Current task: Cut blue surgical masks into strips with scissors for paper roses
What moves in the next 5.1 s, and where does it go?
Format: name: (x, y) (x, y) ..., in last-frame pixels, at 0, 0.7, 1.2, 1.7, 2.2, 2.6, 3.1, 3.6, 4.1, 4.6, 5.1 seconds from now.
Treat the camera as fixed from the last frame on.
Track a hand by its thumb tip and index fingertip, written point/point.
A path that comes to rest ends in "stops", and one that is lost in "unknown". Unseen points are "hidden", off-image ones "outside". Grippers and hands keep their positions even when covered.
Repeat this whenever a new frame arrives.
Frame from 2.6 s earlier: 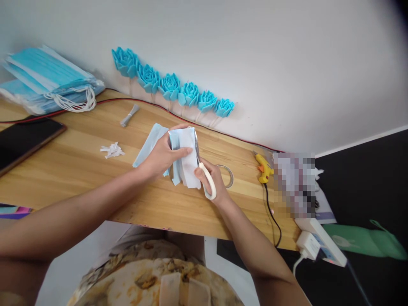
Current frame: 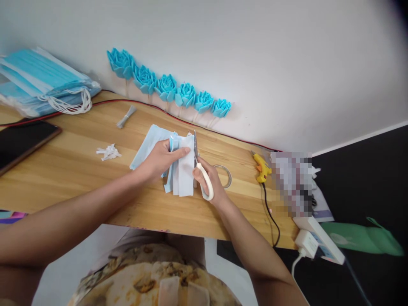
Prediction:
pleated surgical mask, white side out: (182, 164) (182, 164) (182, 165) (183, 165) (183, 167) (177, 165) (179, 165) (179, 162) (173, 159) (180, 167) (182, 169)
left hand: (193, 149)/(185, 152) (191, 145)/(185, 152) (192, 146)/(186, 152) (191, 146)/(186, 152) (190, 145)/(186, 151) (191, 143)/(185, 148) (191, 145)/(187, 150) (190, 143)/(183, 146) (184, 134)/(176, 142) (194, 151)/(181, 157) (196, 154)/(188, 159)
right hand: (190, 168)/(184, 164) (191, 168)/(185, 167) (190, 168)/(188, 170) (190, 168)/(191, 174) (192, 167)/(191, 174) (192, 170)/(184, 168) (194, 167)/(187, 171) (192, 169)/(181, 164) (190, 170)/(181, 160) (191, 167)/(189, 171) (194, 166)/(192, 172)

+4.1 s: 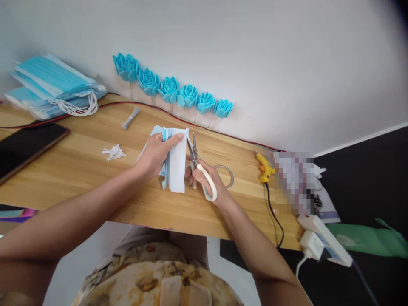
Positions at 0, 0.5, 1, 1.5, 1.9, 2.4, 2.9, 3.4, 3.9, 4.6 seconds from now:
white-handled scissors: (199, 167) (202, 167) (203, 166) (204, 166) (199, 167) (234, 152) (230, 126) (224, 151) (201, 148) (233, 144)
pleated surgical mask, white side out: (175, 159) (182, 167) (185, 169) (184, 169) (175, 159) (180, 163) (191, 148) (186, 142) (183, 165) (200, 149)
left hand: (186, 135)/(179, 143) (196, 151)/(183, 157) (198, 155)/(190, 160) (196, 155)/(189, 160) (183, 138)/(181, 142) (193, 147)/(185, 148) (193, 151)/(188, 144) (177, 130)/(172, 114) (189, 146)/(191, 128) (185, 135)/(180, 146)
right hand: (192, 170)/(183, 160) (193, 167)/(191, 171) (196, 166)/(194, 172) (197, 166)/(194, 173) (199, 170)/(189, 177) (214, 154)/(225, 138) (209, 135)/(215, 121) (213, 153)/(212, 149) (188, 157)/(191, 141) (216, 145)/(222, 136)

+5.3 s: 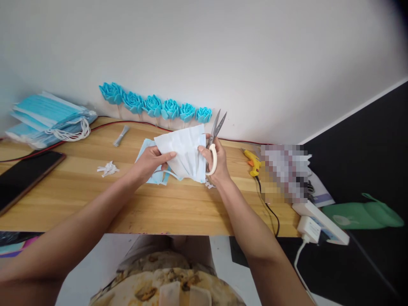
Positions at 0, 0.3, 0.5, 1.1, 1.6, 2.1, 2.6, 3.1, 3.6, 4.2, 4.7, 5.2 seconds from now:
white-handled scissors: (212, 144) (211, 143) (203, 146) (212, 142) (206, 145) (208, 144) (201, 147) (202, 149) (208, 144) (213, 143) (216, 141) (212, 142)
pleated surgical mask, white side out: (184, 152) (182, 152) (177, 144) (180, 137) (178, 143) (182, 154) (169, 131) (171, 133) (173, 141) (177, 143) (178, 141) (174, 143)
left hand: (178, 153)/(170, 160) (173, 149)/(168, 153) (168, 144)/(165, 147) (173, 155)/(172, 148) (168, 142)/(169, 150) (172, 148)/(171, 157) (157, 132)/(162, 135) (168, 142)/(168, 138) (163, 139)/(162, 131) (151, 127)/(159, 135) (157, 133)/(158, 135) (154, 132)/(153, 135)
right hand: (198, 147)/(202, 139) (197, 147)/(200, 138) (190, 150)/(193, 141) (197, 147)/(201, 137) (194, 148)/(196, 140) (196, 146)/(199, 139) (195, 149)/(194, 141) (187, 153)/(192, 148) (195, 150)/(199, 145) (197, 152)/(201, 137) (201, 150)/(205, 136) (199, 149)/(201, 137)

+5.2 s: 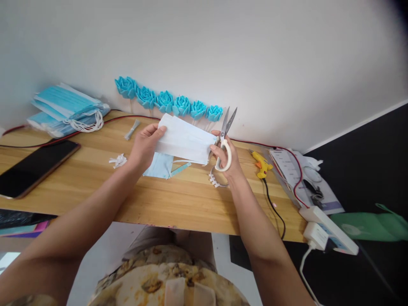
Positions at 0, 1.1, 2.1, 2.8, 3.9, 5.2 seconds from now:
white-handled scissors: (223, 140) (221, 142) (221, 141) (223, 142) (208, 147) (213, 148)
pleated surgical mask, white side out: (185, 139) (184, 144) (189, 141) (191, 137) (172, 139) (180, 134)
left hand: (167, 127)/(165, 131) (168, 126)/(167, 132) (177, 137)/(173, 128) (178, 137)/(181, 133) (178, 137)/(185, 143) (198, 145)/(195, 155)
right hand: (209, 147)/(212, 135) (207, 148)/(210, 136) (208, 146)/(212, 138) (210, 144)/(215, 139) (194, 152)/(199, 142) (198, 153)/(201, 143)

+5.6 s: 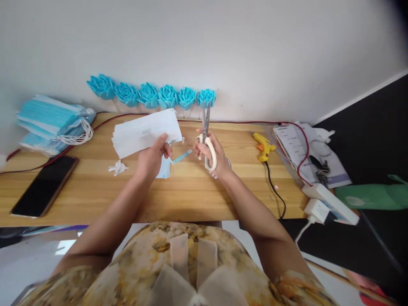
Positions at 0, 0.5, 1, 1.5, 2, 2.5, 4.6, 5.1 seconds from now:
white-handled scissors: (206, 139) (184, 159) (187, 156) (187, 154) (192, 150) (193, 148) (190, 150) (190, 150)
pleated surgical mask, white side out: (147, 133) (138, 130) (142, 129) (146, 128) (152, 131) (153, 131) hidden (147, 134)
left hand: (166, 133)/(167, 152) (159, 129)/(163, 149) (160, 132)/(164, 146) (164, 133)/(162, 145) (171, 139)/(167, 154) (172, 139)/(168, 154) unknown
right hand: (195, 145)/(196, 133) (176, 168)/(175, 163) (178, 164)/(177, 158) (180, 158)/(178, 157) (186, 151)/(180, 149) (188, 151)/(181, 148) (186, 154)/(177, 151) (187, 153)/(181, 158)

